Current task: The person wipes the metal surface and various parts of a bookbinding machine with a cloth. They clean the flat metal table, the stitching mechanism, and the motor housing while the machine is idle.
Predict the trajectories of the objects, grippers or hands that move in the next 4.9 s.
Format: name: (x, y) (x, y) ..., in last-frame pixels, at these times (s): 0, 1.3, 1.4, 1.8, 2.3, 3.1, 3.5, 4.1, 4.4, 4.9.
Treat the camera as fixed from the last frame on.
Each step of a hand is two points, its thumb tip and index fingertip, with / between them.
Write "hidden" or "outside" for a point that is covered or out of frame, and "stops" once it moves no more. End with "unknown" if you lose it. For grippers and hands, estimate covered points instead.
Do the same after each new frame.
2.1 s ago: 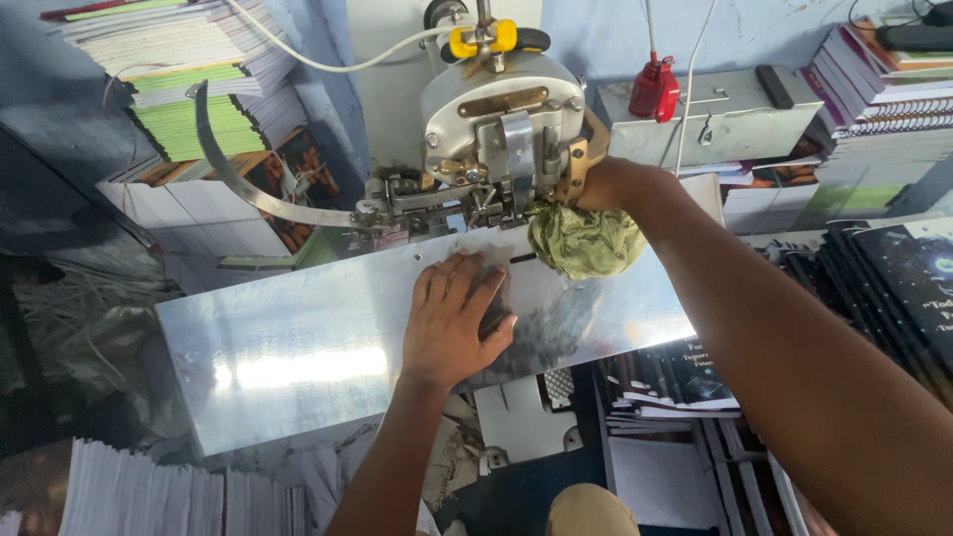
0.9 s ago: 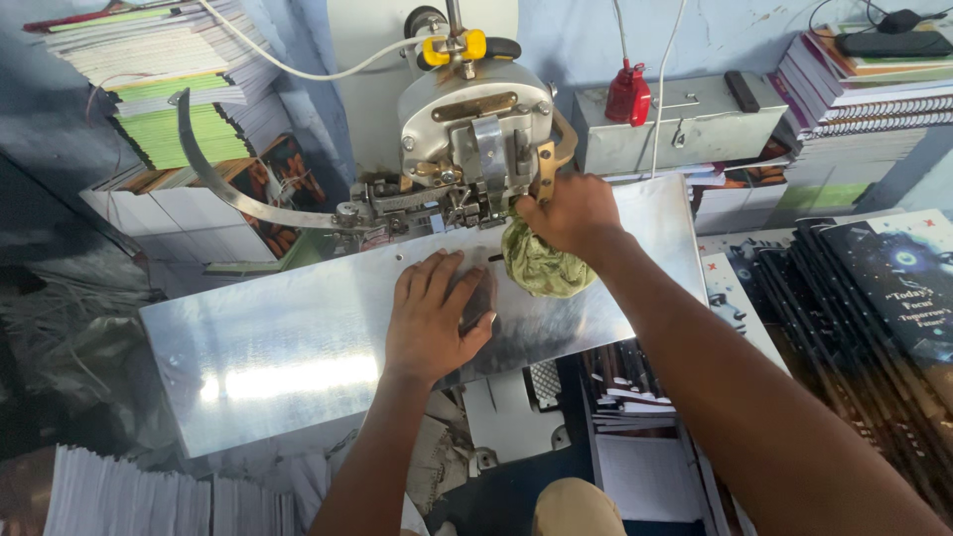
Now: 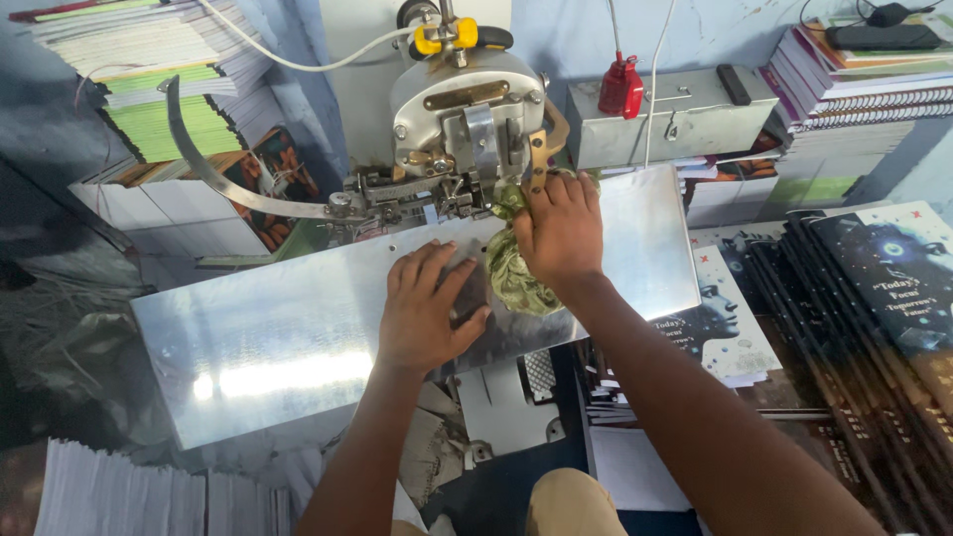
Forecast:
crumpled green cloth: (521, 262) (502, 245) (499, 245) (487, 235) (463, 238) (411, 252) stops
left hand: (485, 313)/(469, 263) (479, 312)/(466, 257) (475, 308)/(465, 255) (472, 284)/(471, 253) (435, 276)/(438, 246) (432, 278)/(404, 240) (420, 281)/(386, 242) (410, 277)/(381, 241) stops
right hand: (522, 214)/(527, 182) (490, 257)/(505, 203) (491, 260)/(501, 204) (483, 260)/(485, 213) (467, 273)/(462, 233) (451, 271)/(428, 248) (451, 287)/(426, 272) (446, 298)/(447, 255) (447, 300)/(447, 257) (451, 309)/(445, 262)

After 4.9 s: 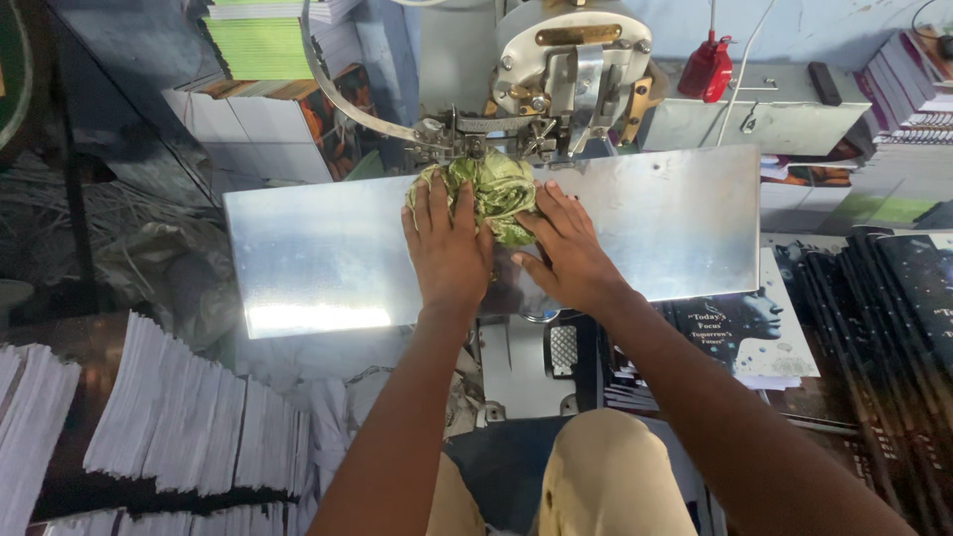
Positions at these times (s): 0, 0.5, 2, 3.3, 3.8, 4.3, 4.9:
crumpled green cloth: (485, 195) (481, 192) (462, 195) (463, 175) (455, 178) (440, 198) (450, 226)
left hand: (485, 225)/(464, 185) (480, 221)/(459, 182) (455, 209)/(438, 179) (446, 191)/(439, 145) (433, 188)/(427, 161) (427, 183)/(425, 177) (445, 190)/(447, 191)
right hand: (519, 259)/(521, 214) (516, 257)/(520, 208) (530, 208)/(598, 157) (534, 192)/(604, 135) (542, 194)/(593, 158) (521, 199)/(575, 134) (470, 218)/(516, 164)

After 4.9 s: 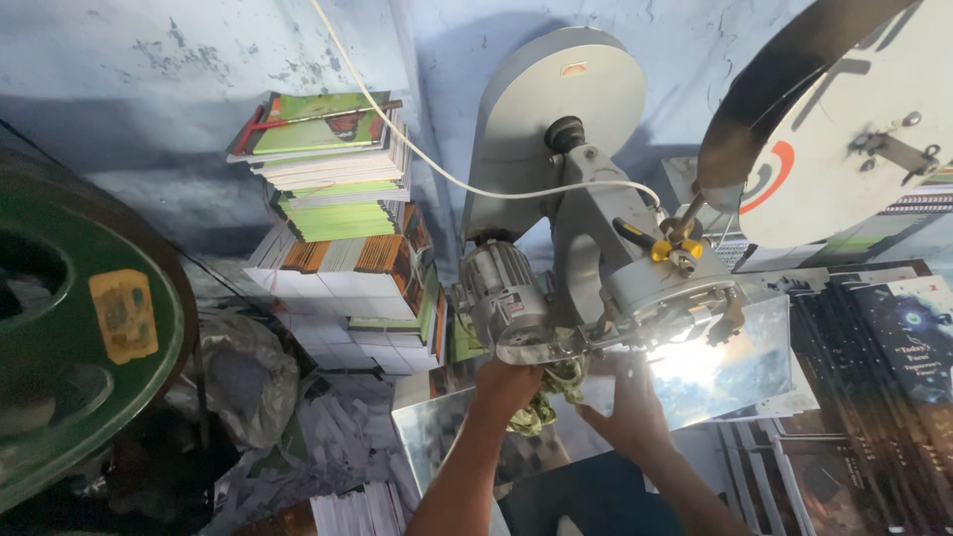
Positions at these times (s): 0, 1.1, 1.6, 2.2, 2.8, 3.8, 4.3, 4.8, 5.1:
crumpled green cloth: (548, 393) (531, 386) (541, 352) (547, 350) (537, 348) (581, 337) (591, 332) (600, 335) (598, 339)
left hand: (538, 363)/(534, 356) (529, 372)/(534, 348) (517, 378)/(518, 362) (520, 357)/(534, 348) (520, 334)/(525, 356) (564, 353)/(581, 340) (583, 345)/(600, 336) (605, 335)/(619, 330) (612, 333)/(623, 330)
right hand: (580, 407)/(605, 357) (519, 418)/(542, 386) (526, 392)/(541, 382) (529, 380)/(549, 372) (507, 406)/(538, 381) (526, 433)/(579, 391) (562, 444)/(584, 411) (560, 448)/(586, 420) (563, 454)/(584, 427)

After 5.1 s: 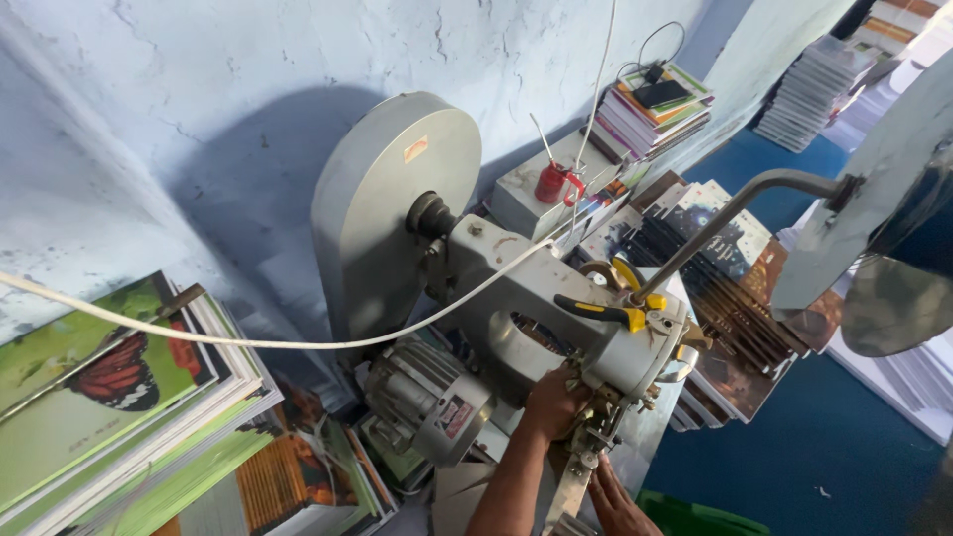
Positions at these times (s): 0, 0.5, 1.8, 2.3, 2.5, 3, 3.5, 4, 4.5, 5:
crumpled green cloth: (582, 399) (573, 385) (537, 435) (533, 442) (530, 451) (522, 480) (513, 515) (501, 533) outside outside
left hand: (595, 387)/(596, 375) (578, 410)/(584, 390) (537, 454)/(530, 430) (521, 454)/(517, 435) (518, 462)/(514, 446) (520, 480)/(498, 454) (511, 516)/(501, 487) outside/(483, 510) outside outside
right hand: (589, 507)/(588, 466) (590, 502)/(581, 458) outside/(581, 450) outside/(582, 453) outside/(583, 458) stops

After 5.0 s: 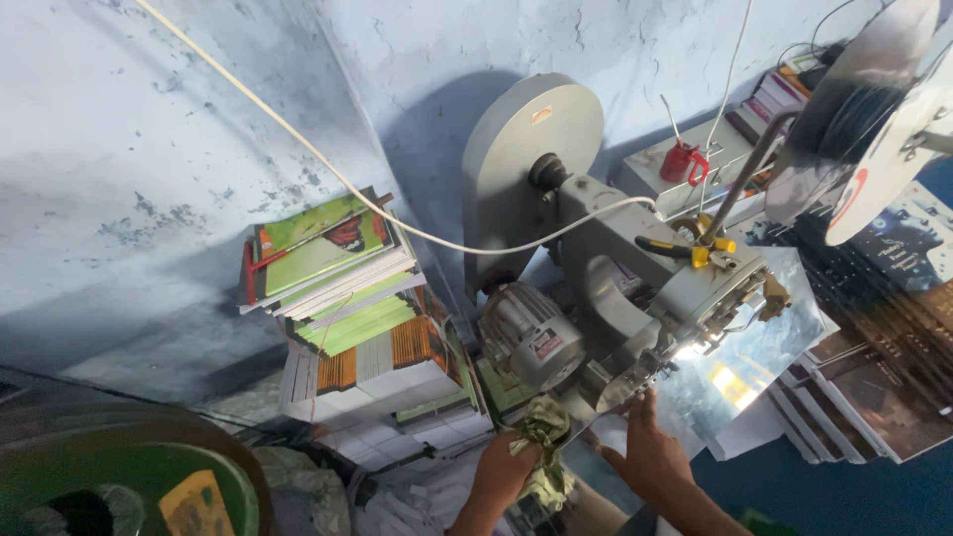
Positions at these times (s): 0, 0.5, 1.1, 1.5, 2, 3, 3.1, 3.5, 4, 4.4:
crumpled green cloth: (545, 447) (546, 448) (576, 444) (591, 449) (618, 440) (622, 418) (620, 417) (617, 425) (605, 438) (590, 445)
left hand: (536, 449)/(526, 440) (539, 445)/(533, 446) (574, 426)/(557, 430) (579, 411)/(569, 416) (589, 477)/(569, 425) (575, 417)/(576, 410) (574, 412)/(574, 407) (570, 400)/(575, 383) (562, 391)/(577, 380) (546, 391)/(564, 382)
right hand: (603, 452)/(640, 395) (602, 450)/(643, 392) (607, 454)/(615, 420) (607, 467)/(601, 460) (669, 408)/(653, 425) (638, 411)/(610, 392) (631, 408)/(609, 391) (621, 406)/(611, 396) (609, 421)/(603, 402) (608, 430)/(595, 401)

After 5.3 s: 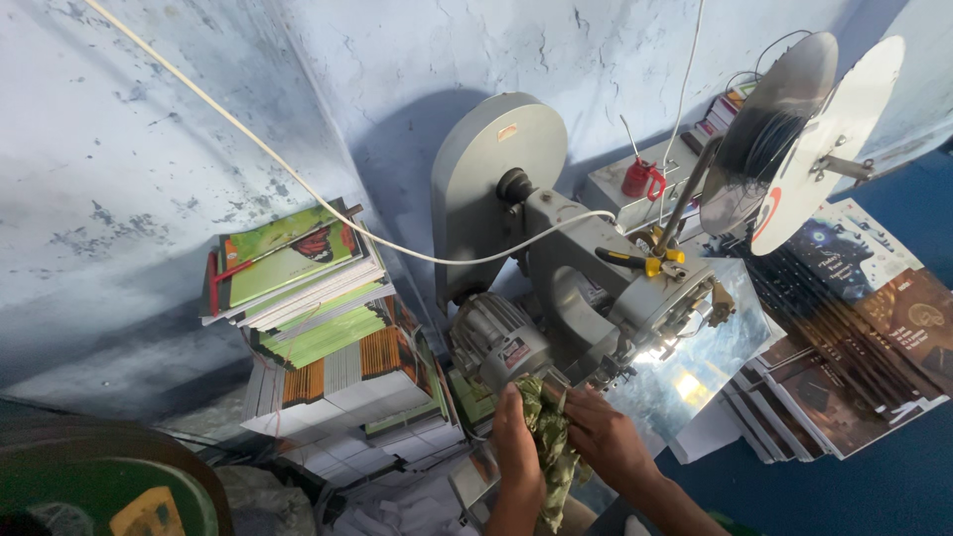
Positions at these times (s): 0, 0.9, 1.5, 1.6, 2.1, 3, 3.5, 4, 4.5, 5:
crumpled green cloth: (549, 439) (551, 441) (551, 434) (551, 432) (550, 430) (551, 419) (552, 416) (567, 426) (590, 416) (644, 394)
left hand: (507, 390)/(528, 383) (517, 375)/(535, 379) (526, 365)/(529, 356) (527, 363)/(529, 357) (526, 360)/(532, 356) (521, 362)/(529, 358) (524, 382)/(530, 372) (537, 388)/(544, 380) (553, 385)/(574, 381) (603, 363)/(619, 353)
right hand: (567, 426)/(555, 399) (566, 427)/(558, 403) (567, 422)/(559, 406) (567, 422)/(557, 408) (564, 417)/(556, 403) (562, 407)/(558, 396) (574, 416)/(568, 399) (580, 420)/(576, 403) (600, 432)/(592, 383) (658, 392)/(663, 356)

